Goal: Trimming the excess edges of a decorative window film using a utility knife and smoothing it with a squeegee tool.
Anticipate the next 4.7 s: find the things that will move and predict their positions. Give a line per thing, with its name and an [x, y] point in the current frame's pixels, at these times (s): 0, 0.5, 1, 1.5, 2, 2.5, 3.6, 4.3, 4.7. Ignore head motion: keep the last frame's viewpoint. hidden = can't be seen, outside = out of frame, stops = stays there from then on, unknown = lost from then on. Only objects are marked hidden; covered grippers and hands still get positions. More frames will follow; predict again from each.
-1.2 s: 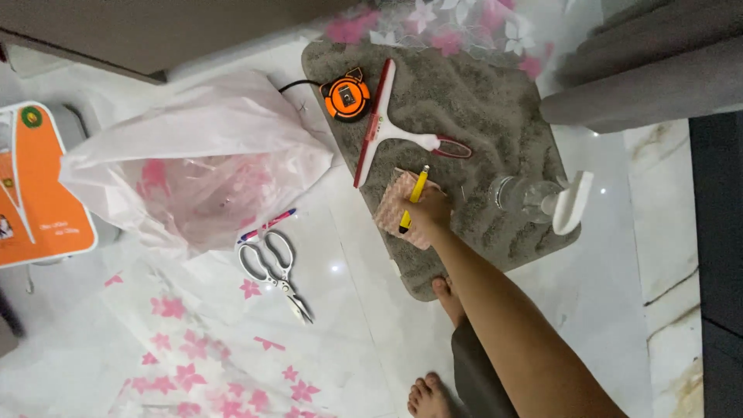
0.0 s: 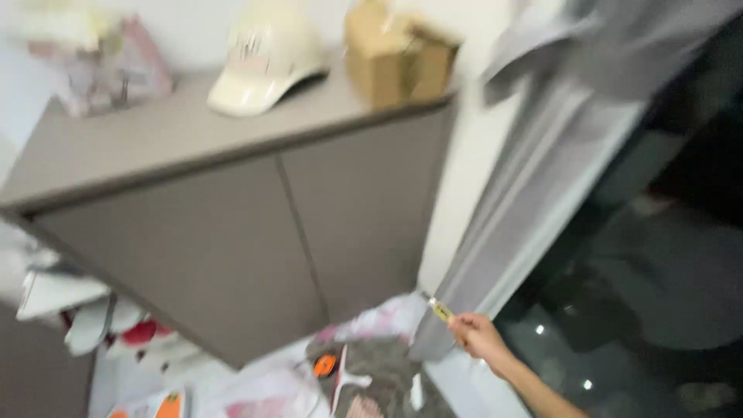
yellow utility knife: [443, 312] outside hidden hidden hidden hidden hidden hidden hidden

